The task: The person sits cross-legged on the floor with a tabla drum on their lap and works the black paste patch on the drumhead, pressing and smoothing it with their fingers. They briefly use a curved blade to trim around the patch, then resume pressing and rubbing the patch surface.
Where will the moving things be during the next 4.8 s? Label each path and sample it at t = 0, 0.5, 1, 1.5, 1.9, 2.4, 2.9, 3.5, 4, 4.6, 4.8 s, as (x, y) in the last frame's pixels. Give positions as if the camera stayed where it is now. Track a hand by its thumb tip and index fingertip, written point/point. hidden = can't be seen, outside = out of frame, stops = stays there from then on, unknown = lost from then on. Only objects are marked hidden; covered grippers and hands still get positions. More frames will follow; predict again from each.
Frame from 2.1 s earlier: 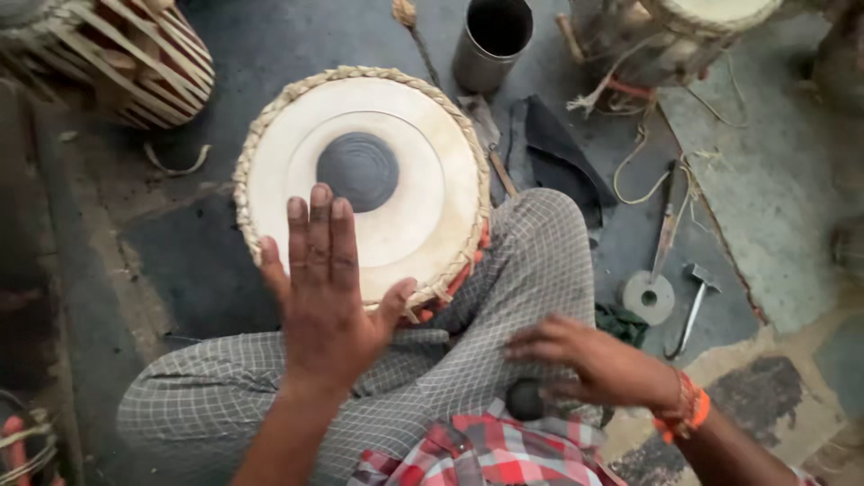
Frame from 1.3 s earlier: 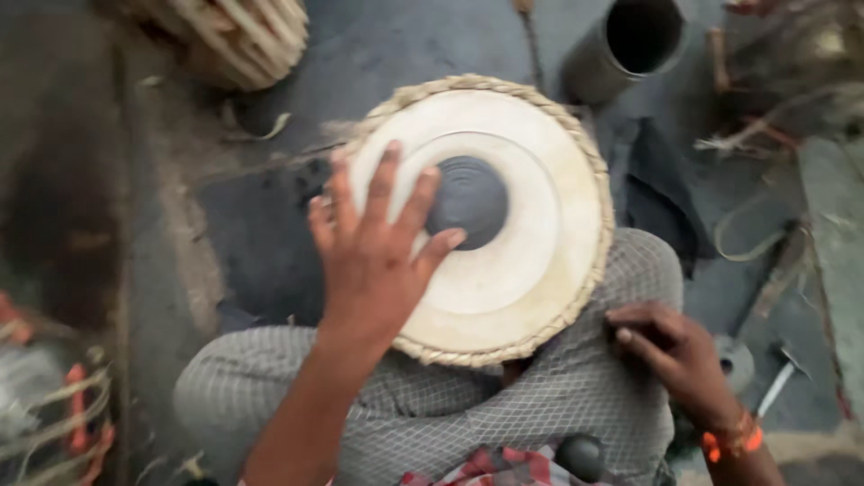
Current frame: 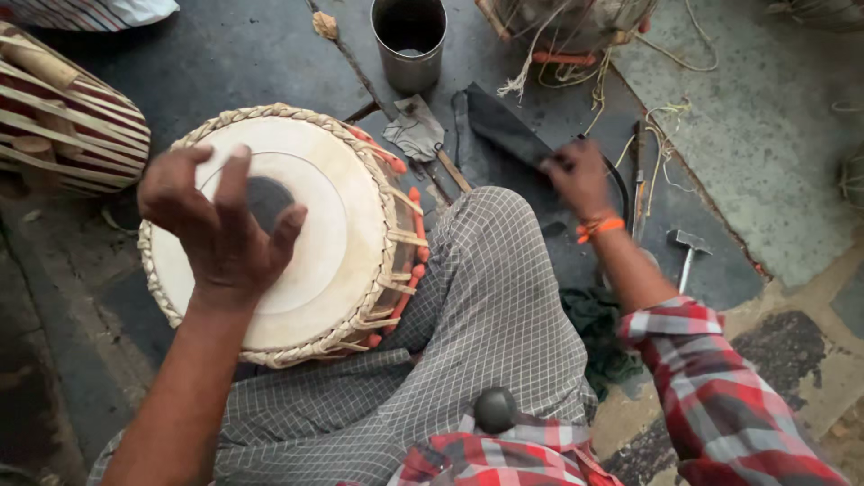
left hand: (304, 206)/(244, 148) (323, 240)/(277, 181) (289, 214)/(215, 162) (324, 218)/(255, 162) (304, 232)/(254, 164) (306, 196)/(247, 144) (289, 200)/(253, 144) (293, 202)/(239, 145) (318, 188)/(263, 125) (327, 185)/(267, 130) (327, 183)/(260, 130)
right hand: (540, 157)/(555, 149) (532, 193)/(544, 141) (425, 41)/(418, 10) (453, 33)/(434, 31) (527, 197)/(535, 148) (522, 190)/(534, 141) (527, 184)/(534, 136) (539, 176)/(540, 131) (538, 181)/(551, 134) (537, 185)/(536, 143) (541, 179)/(551, 136)

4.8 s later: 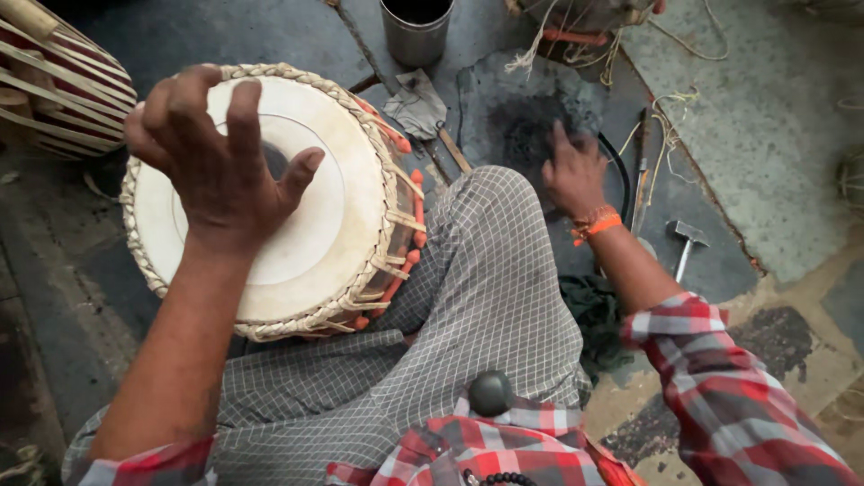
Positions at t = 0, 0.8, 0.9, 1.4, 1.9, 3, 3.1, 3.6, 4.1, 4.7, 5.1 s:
left hand: (317, 150)/(245, 87) (330, 150)/(270, 110) (327, 151)/(271, 124) (329, 165)/(268, 129) (316, 161)/(249, 110) (277, 126)/(198, 71) (309, 146)/(256, 98) (319, 151)/(268, 109) (288, 169)/(253, 132) (272, 141)/(230, 104) (290, 145)/(245, 110)
right hand: (541, 161)/(554, 116) (548, 163)/(553, 117) (543, 170)/(546, 123) (542, 162)/(542, 117) (550, 162)/(553, 116) (542, 163)/(547, 117) (541, 168)/(545, 124) (552, 166)/(551, 121) (556, 160)/(561, 113) (545, 149)/(548, 100) (546, 166)/(541, 128)

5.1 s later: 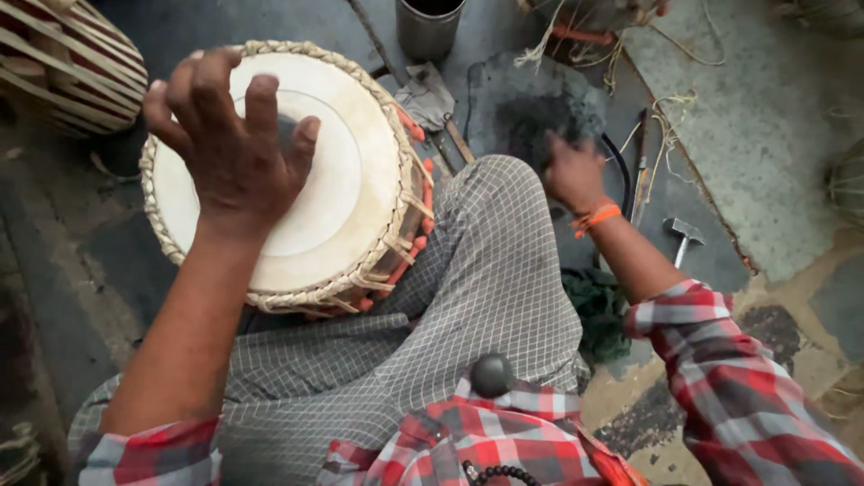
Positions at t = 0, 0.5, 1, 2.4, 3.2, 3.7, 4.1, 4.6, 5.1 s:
tabla drum with cream head and black patch: (285, 178) (284, 180) (285, 180) (284, 178) (279, 184) (290, 184) (296, 186) (292, 195) (296, 207)
left hand: (308, 125)/(266, 88) (314, 121)/(261, 89) (329, 137)/(298, 102) (325, 122)/(282, 96) (259, 124)/(192, 76) (357, 240)/(283, 161) (368, 259)/(288, 184) (211, 112)/(110, 47) (245, 143)/(214, 91)
right hand: (548, 165)/(545, 128) (565, 160)/(557, 119) (559, 142)/(557, 94) (540, 163)/(541, 126) (580, 148)/(578, 127) (580, 146)/(576, 104) (449, 177)/(461, 100) (369, 111)/(330, 30) (325, 132)/(272, 46)

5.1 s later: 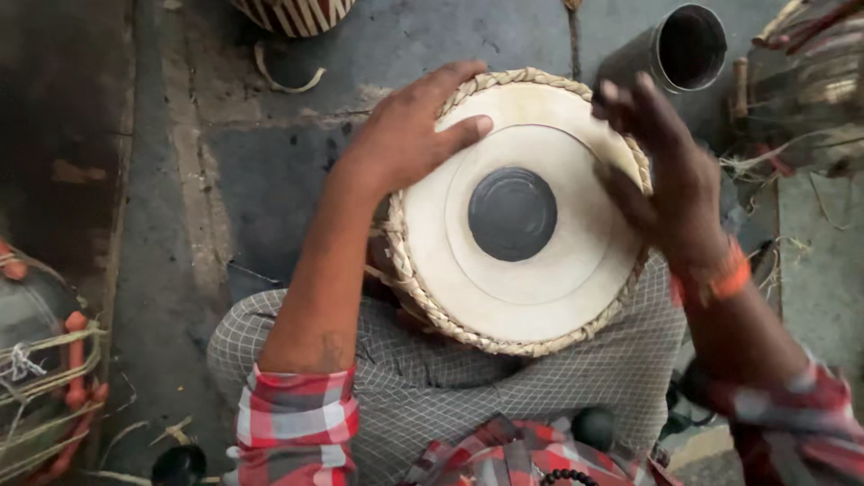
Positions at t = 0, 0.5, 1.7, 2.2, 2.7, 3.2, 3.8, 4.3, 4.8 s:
left hand: (488, 125)/(479, 58) (492, 121)/(492, 50) (467, 107)/(433, 34) (496, 134)/(496, 48) (498, 137)/(495, 47) (496, 132)/(493, 50) (493, 128)/(488, 50) (488, 125)/(480, 47) (464, 128)/(424, 66)
right hand: (596, 161)/(644, 76) (521, 323)/(525, 208) (574, 254)/(606, 188) (564, 304)/(576, 213) (551, 333)/(559, 222) (517, 362)/(520, 231) (514, 330)/(529, 204) (503, 341)/(518, 221) (555, 265)/(589, 201)

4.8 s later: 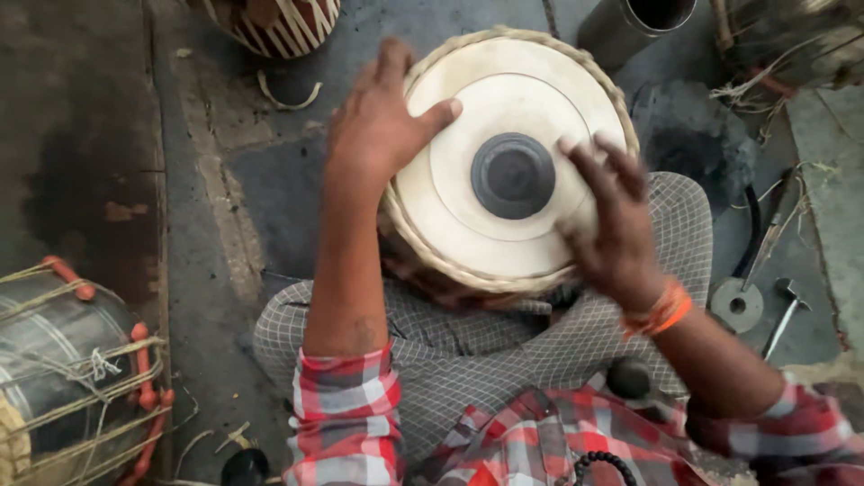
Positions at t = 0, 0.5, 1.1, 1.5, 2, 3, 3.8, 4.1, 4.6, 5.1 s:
left hand: (449, 114)/(404, 66) (473, 102)/(453, 32) (470, 112)/(448, 39) (469, 110)/(448, 40) (470, 107)/(448, 39) (475, 118)/(447, 43) (475, 124)/(448, 58) (469, 125)/(442, 59) (476, 119)/(446, 50) (461, 112)/(406, 36)
right hand: (553, 223)/(573, 154) (563, 236)/(570, 147) (537, 282)/(540, 169) (531, 282)/(538, 169) (529, 303)/(527, 185) (584, 182)/(611, 94) (548, 283)/(550, 170) (529, 269)/(539, 156) (542, 285)/(554, 175) (587, 201)/(599, 124)

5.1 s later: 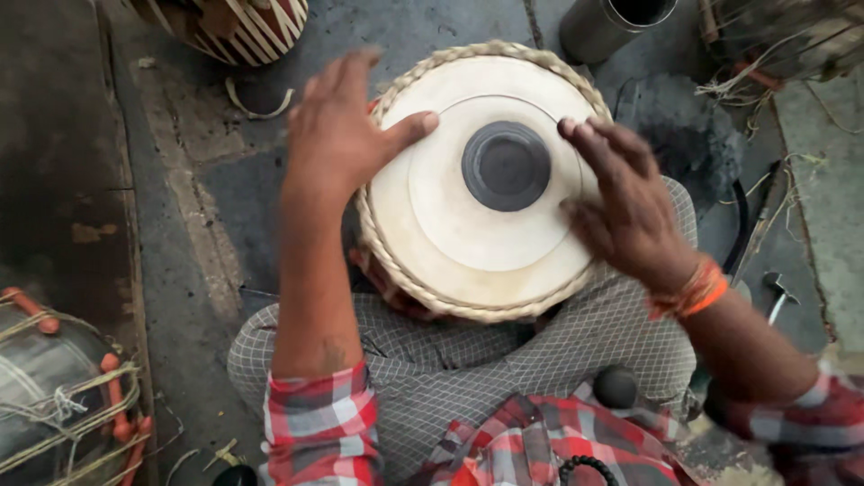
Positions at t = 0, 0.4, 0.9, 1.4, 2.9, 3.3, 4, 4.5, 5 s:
left hand: (433, 117)/(371, 38) (457, 129)/(436, 47) (459, 131)/(436, 50) (457, 131)/(434, 52) (451, 131)/(434, 54) (455, 131)/(435, 51) (457, 124)/(437, 49) (458, 121)/(438, 47) (456, 117)/(431, 46)
right hand: (566, 206)/(575, 129) (541, 261)/(535, 166) (514, 276)/(495, 177) (504, 271)/(499, 166) (527, 262)/(516, 165) (494, 289)/(480, 181) (500, 281)/(498, 165) (491, 292)/(492, 179) (501, 298)/(511, 221)

